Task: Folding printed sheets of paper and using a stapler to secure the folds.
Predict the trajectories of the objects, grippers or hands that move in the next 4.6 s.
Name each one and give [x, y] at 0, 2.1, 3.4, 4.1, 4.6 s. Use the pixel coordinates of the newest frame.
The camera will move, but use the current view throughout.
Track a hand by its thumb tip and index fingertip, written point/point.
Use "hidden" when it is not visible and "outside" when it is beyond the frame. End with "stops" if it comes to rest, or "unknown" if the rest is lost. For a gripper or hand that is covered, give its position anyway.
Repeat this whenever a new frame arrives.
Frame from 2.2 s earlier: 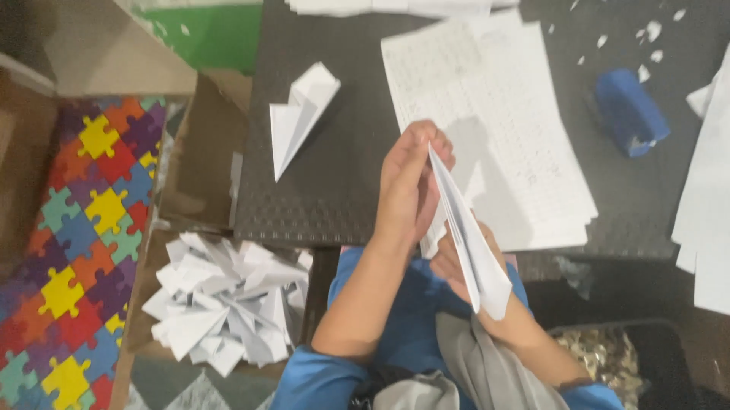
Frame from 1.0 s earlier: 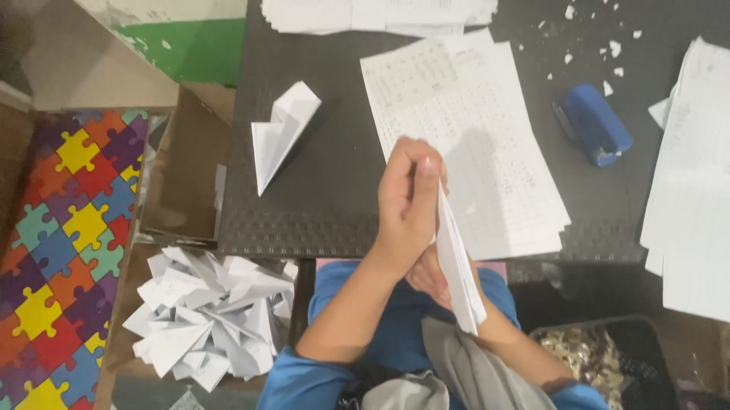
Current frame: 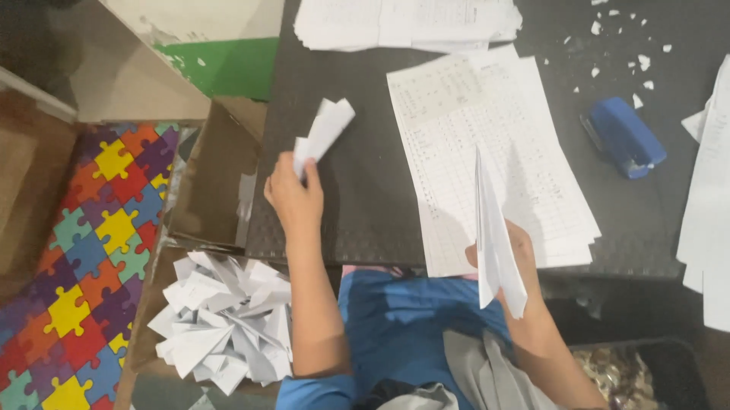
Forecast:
blue stapler: [625, 137] [625, 137] [514, 57] [422, 82] [414, 75]
left hand: [311, 161]/[295, 154] [223, 327]/[188, 343] [432, 138]/[407, 107] [426, 134]/[410, 107] [427, 135]/[408, 104]

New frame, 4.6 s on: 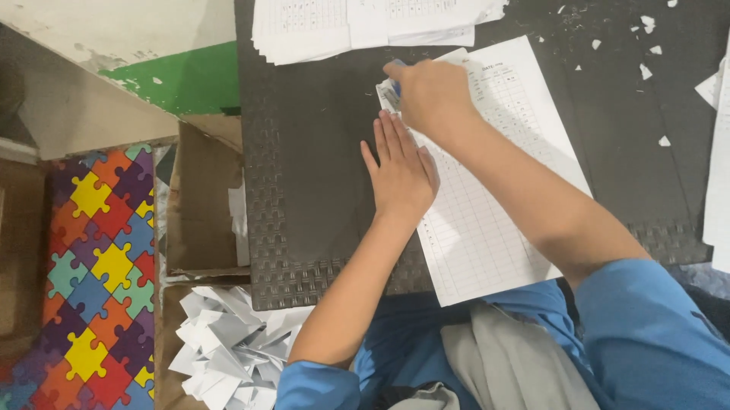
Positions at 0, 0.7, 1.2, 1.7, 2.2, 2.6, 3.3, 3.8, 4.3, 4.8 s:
blue stapler: [396, 80] [397, 78] [402, 62] [510, 49] [619, 37] [635, 32] [648, 46] [649, 54] [651, 53] [666, 51]
small handwritten paper slip: [452, 58] [452, 58] [452, 58] [452, 58] [452, 58] [452, 58] [452, 58] [452, 58] [452, 58] [480, 134]
printed table sheet with handwriting: [485, 188] [485, 188] [485, 188] [485, 188] [485, 188] [485, 188] [485, 188] [485, 188] [485, 188] [497, 199]
left hand: [421, 149]/[394, 117] [429, 150]/[396, 116] [427, 157]/[398, 118] [423, 147]/[396, 113] [423, 149]/[399, 116] [423, 151]/[399, 118] [422, 152]/[398, 119] [422, 152]/[398, 119] [422, 153]/[397, 120] [456, 170]/[458, 141]
right hand: [418, 95]/[396, 79] [400, 113]/[385, 83] [385, 81]/[397, 61] [552, 12]/outside [620, 72]/[628, 17] [636, 68]/[622, 33] [669, 63]/outside [668, 63]/outside [665, 63]/outside [661, 68]/[642, 28]

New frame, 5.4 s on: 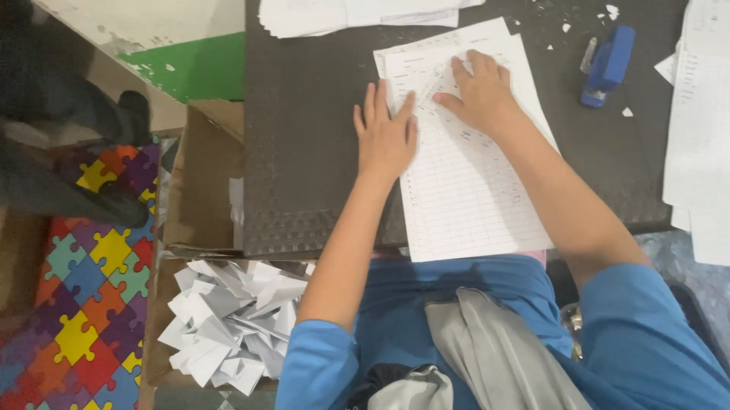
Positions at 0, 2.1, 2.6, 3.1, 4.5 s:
blue stapler: [607, 66] [607, 66] [607, 66] [607, 66] [408, 64]
small handwritten paper slip: [454, 91] hidden hidden hidden [703, 95]
printed table sheet with handwriting: [473, 159] hidden hidden hidden [702, 155]

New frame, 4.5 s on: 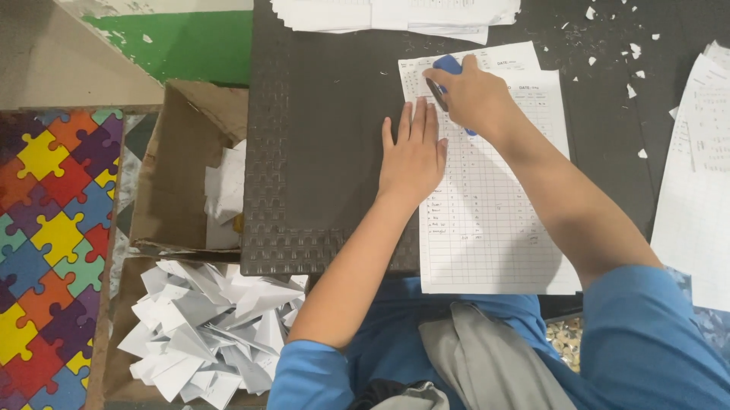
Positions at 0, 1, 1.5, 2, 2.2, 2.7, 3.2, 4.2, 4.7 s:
blue stapler: [448, 77] [444, 66] [446, 61] [585, 40] [641, 31] [629, 93] stops
printed table sheet with handwriting: [496, 188] [496, 188] [496, 188] [496, 188] [496, 188] [496, 188] [496, 188] [496, 211] [500, 187]
left hand: [444, 140]/[431, 107] [444, 140]/[431, 105] [443, 140]/[430, 104] [447, 147]/[437, 112] [450, 145]/[437, 109] [449, 136]/[431, 99] [370, 251]/[380, 226] [412, 310]/[417, 310] [414, 274]/[416, 273]

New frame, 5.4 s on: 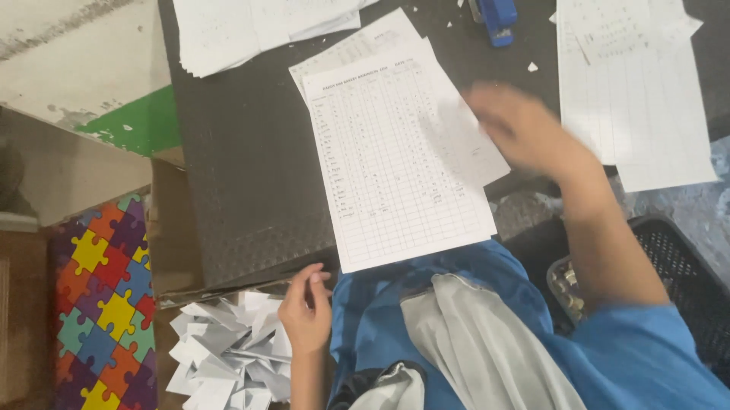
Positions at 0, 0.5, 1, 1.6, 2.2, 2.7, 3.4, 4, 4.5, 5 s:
printed table sheet with handwriting: [397, 157] [396, 171] [389, 190] [383, 179] [361, 136] [362, 134] [366, 134] [369, 136] [370, 145] [374, 130]
printed table sheet with bold row labels: hidden hidden hidden [427, 273] [404, 230] [408, 216] stops
left hand: [314, 277]/[320, 267] [337, 268]/[349, 273] [318, 290]/[306, 278] [330, 251]/[342, 218] [323, 190]/[274, 166] [326, 199]/[319, 181] [322, 198]/[315, 181] [324, 196]/[317, 177] [322, 195]/[319, 174] [402, 139]/[397, 111]
right hand: [486, 126]/[466, 102] [479, 228]/[471, 205] [480, 198]/[477, 195] [483, 171]/[473, 172] [440, 128]/[446, 122] [441, 118]/[426, 109] [446, 116]/[430, 104] [444, 119]/[432, 105] [454, 122]/[427, 112] [449, 119]/[431, 108]

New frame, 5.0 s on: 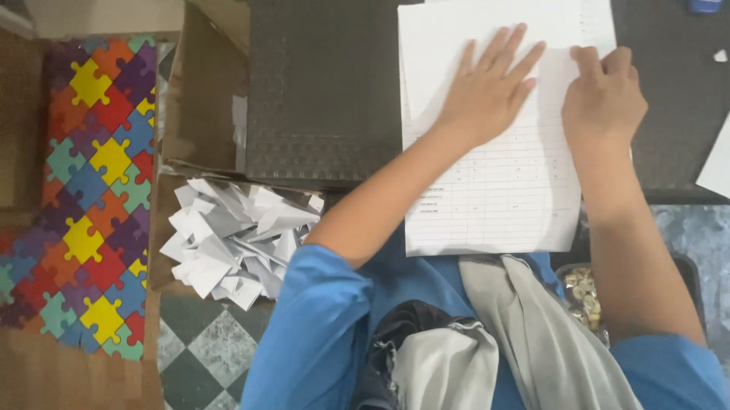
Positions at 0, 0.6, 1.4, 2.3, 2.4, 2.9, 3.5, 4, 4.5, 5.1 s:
printed table sheet with handwriting: [490, 57] [507, 67] [499, 45] [494, 118] [491, 99] [491, 89] [488, 89] stops
left hand: [535, 81]/[540, 43] [450, 70]/[452, 30] outside [435, 164]/[438, 155] [438, 154]/[428, 154] [436, 116]/[437, 98] [432, 108]/[436, 92] [431, 105]/[433, 91] [437, 106]/[436, 94] [434, 112]/[433, 102]
right hand: [593, 77]/[580, 55] [434, 166]/[457, 102] [568, 115]/[534, 103] [561, 170]/[550, 153] [555, 150]/[552, 141] [560, 103]/[553, 83] [564, 98]/[560, 75] [558, 104]/[550, 66] [559, 102]/[556, 64] [559, 108]/[558, 62]

